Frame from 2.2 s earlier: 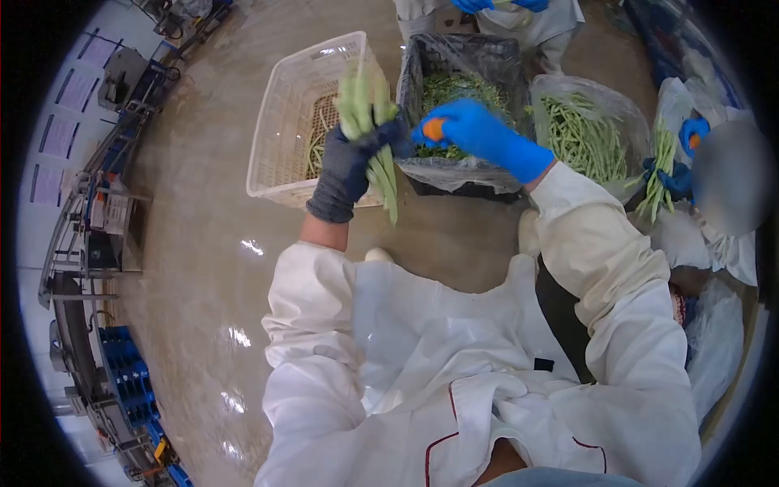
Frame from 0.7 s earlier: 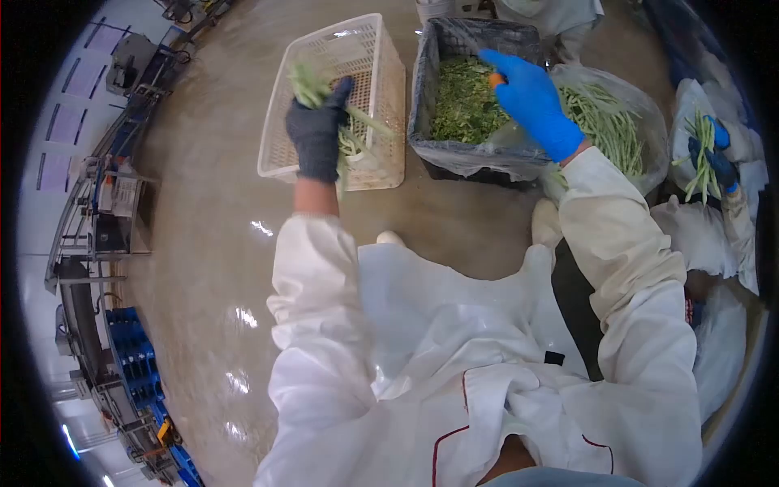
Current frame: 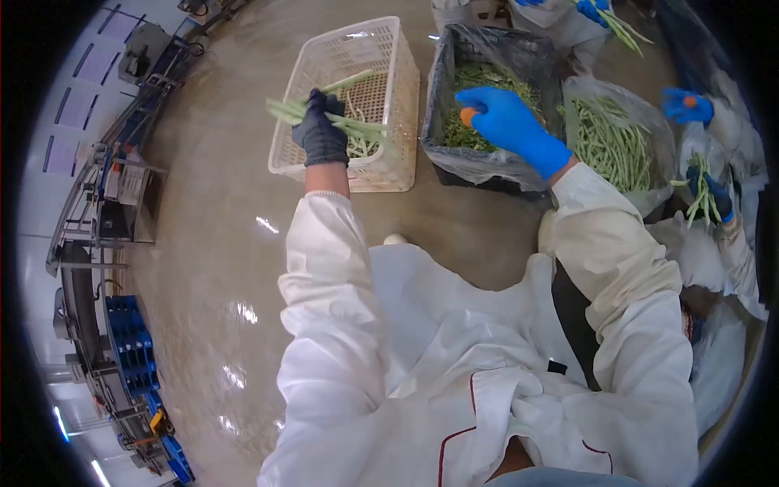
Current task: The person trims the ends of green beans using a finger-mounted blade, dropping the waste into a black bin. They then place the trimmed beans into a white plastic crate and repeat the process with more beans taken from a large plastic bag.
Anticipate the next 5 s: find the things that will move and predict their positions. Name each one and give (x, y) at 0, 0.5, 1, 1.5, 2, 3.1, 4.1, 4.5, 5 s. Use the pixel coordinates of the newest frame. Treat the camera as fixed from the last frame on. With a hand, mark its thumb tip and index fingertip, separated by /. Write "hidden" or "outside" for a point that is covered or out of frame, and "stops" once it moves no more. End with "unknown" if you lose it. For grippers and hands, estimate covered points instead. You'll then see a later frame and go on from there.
bunch of green beans: (326, 118) (348, 108) (347, 114) (393, 105) (435, 115) (445, 112) (398, 120) (376, 122) (381, 127)
left hand: (318, 91)/(315, 96) (350, 80)/(344, 80) (337, 86)/(341, 88) (418, 82)/(412, 80) (460, 138)/(448, 105) (466, 135)/(451, 91) (406, 89)/(406, 82) (364, 84)/(366, 82) (382, 92)/(382, 88)
right hand: (468, 116)/(460, 98) (460, 119)/(449, 107) (462, 123)/(447, 111) (467, 125)/(449, 115) (478, 123)/(470, 112) (475, 119)/(466, 107) (462, 161)/(454, 156) (474, 143)/(454, 129) (450, 184)/(437, 179)

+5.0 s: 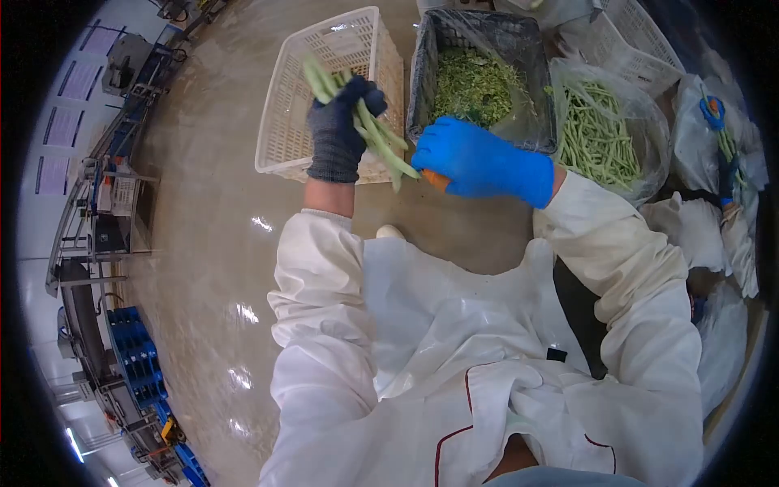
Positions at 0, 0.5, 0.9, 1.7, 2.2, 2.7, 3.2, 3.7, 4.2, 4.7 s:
bunch of green beans: (360, 119) (377, 116) (324, 110) (309, 104) (343, 97) (397, 110) (368, 111) (408, 113) (380, 88) (301, 104)
left hand: (359, 83)/(358, 79) (381, 82)/(381, 74) (321, 83)/(308, 73) (306, 79)/(311, 69) (358, 78)/(362, 68) (402, 136)/(410, 120) (375, 136)/(373, 125) (407, 136)/(401, 117) (407, 96)/(398, 92) (302, 84)/(308, 79)
right hand: (434, 173)/(420, 169) (416, 153)/(408, 132) (480, 143)/(482, 137) (420, 128)/(409, 116) (433, 123)/(420, 111) (476, 64)/(467, 52) (526, 49)/(518, 25) (484, 88)/(471, 83) (452, 80)/(433, 73) (500, 79)/(492, 63)

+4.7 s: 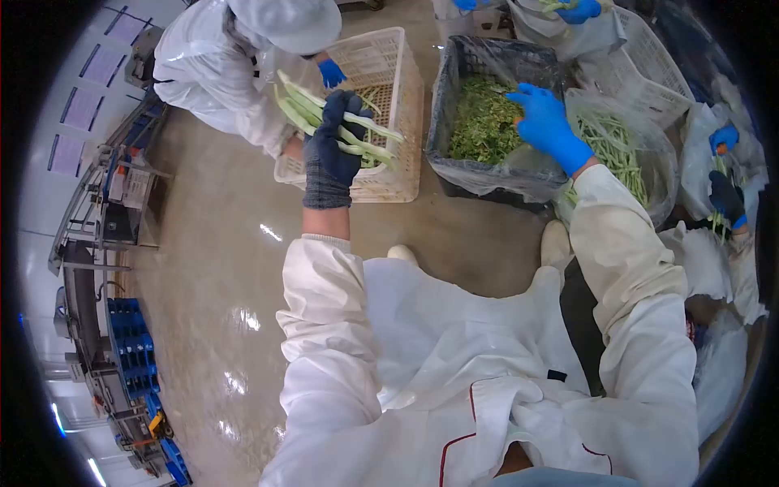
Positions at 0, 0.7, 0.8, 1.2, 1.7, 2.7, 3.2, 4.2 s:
bunch of green beans: (331, 121) (423, 141) (419, 147) (456, 119) (393, 95) (439, 134) (436, 139) (451, 140)
left hand: (334, 102)/(339, 97) (436, 132)/(436, 130) (430, 133)/(430, 132) (457, 139)/(451, 124) (399, 115)/(394, 105) (462, 147)/(470, 140) (456, 156)/(465, 141) (462, 169)/(467, 159)
right hand: (519, 111)/(513, 94) (468, 178)/(456, 176) (470, 168)/(462, 166) (434, 138)/(438, 131) (387, 144)/(382, 132) (490, 115)/(473, 82) (504, 125)/(485, 108) (488, 128)/(483, 117)

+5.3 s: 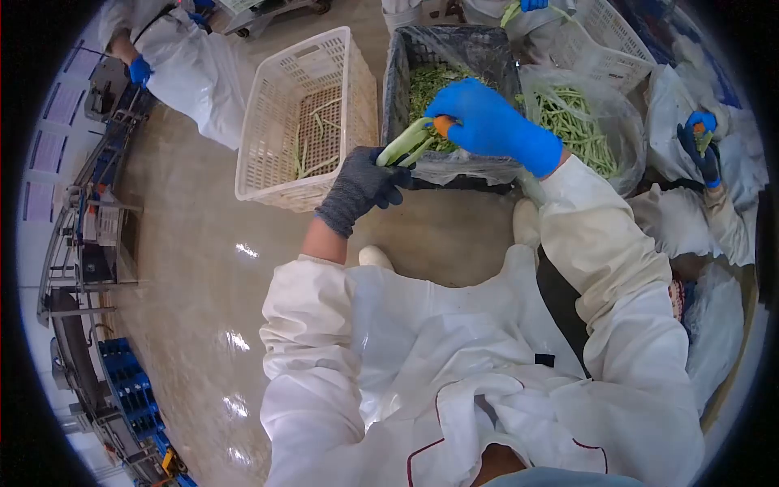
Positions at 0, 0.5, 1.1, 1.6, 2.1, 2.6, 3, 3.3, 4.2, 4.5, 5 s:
bunch of green beans: (402, 146) (391, 200) (395, 146) (427, 211) (381, 144) (340, 137) (361, 134) (376, 133) (389, 146) (406, 161) (363, 148)
left hand: (407, 174)/(406, 171) (398, 207)/(404, 199) (410, 171)/(410, 171) (416, 236)/(439, 222) (401, 149)/(416, 135) (341, 112)/(352, 99) (374, 115)/(378, 108) (394, 129)/(401, 125) (408, 137)/(416, 133) (437, 167)/(441, 145) (391, 155)/(389, 146)
right hand: (447, 125)/(433, 120) (428, 177)/(417, 175) (446, 133)/(427, 121) (442, 154)/(424, 153) (446, 98)/(425, 80) (414, 154)/(401, 146) (415, 183)/(413, 178) (429, 144)/(430, 140) (414, 101)/(394, 72) (410, 102)/(396, 89) (466, 47)/(460, 47)

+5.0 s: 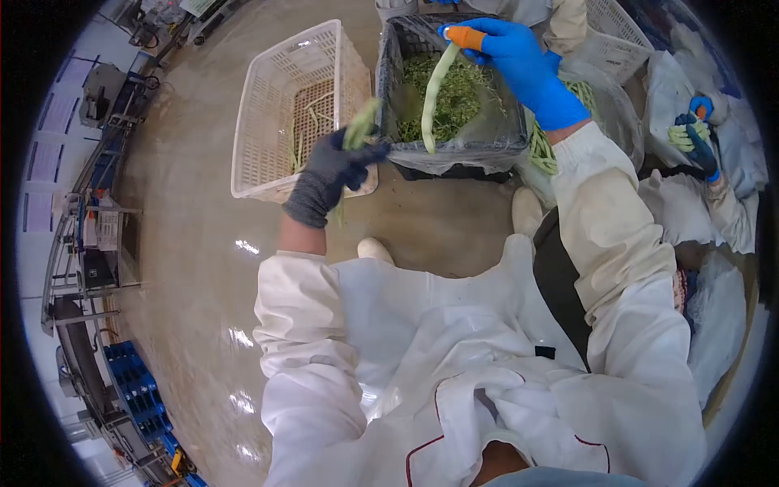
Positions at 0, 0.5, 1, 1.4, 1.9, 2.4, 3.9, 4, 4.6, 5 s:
bunch of green beans: (354, 140) (360, 130) (308, 131) (313, 129) (305, 136) (327, 137) (309, 143) (309, 143) hidden hidden
left hand: (382, 147)/(380, 137) (367, 103)/(383, 97) (287, 102)/(300, 86) (297, 102)/(312, 84) (274, 109)/(296, 86) (313, 105)/(339, 86) (250, 136)/(261, 149) (247, 134)/(256, 138) (400, 179)/(397, 163) (412, 182)/(414, 164)
right hand: (454, 33)/(448, 34) (434, 48)/(425, 37) (401, 158)/(384, 154) (389, 180)/(375, 172) (419, 138)/(395, 122) (397, 190)/(394, 186) (451, 97)/(451, 82) (460, 88)/(457, 67) (573, 154)/(572, 152) (545, 147)/(554, 132)

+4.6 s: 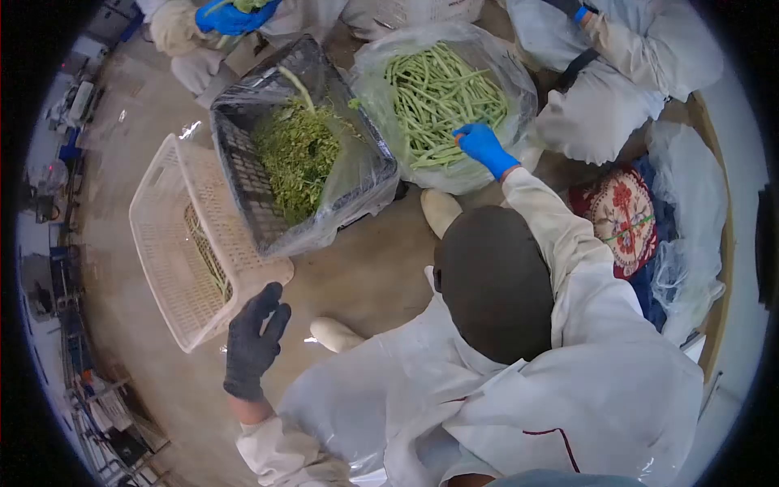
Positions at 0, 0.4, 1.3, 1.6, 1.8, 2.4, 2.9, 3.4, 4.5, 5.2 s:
large bunch of green beans: hidden hidden hidden (430, 153) (432, 149) (464, 69) (368, 130) (243, 322) (227, 330) (236, 304)
left hand: (282, 312)/(274, 292) (297, 301)/(290, 277) (302, 307)/(294, 286) (307, 308)/(298, 286) (310, 307)/(301, 285) (301, 313)/(290, 288) (259, 298)/(220, 246) (250, 359)/(247, 317) (230, 334)/(227, 296) (255, 306)/(229, 290)
right hand: (456, 136)/(454, 133) (425, 142)/(427, 120) (438, 82)/(430, 71) (451, 167)/(424, 145) (447, 166)/(424, 135) (457, 70)/(460, 65) (327, 110)/(297, 120) (219, 318)/(191, 268) (263, 281)/(241, 296) (270, 274)/(248, 272)

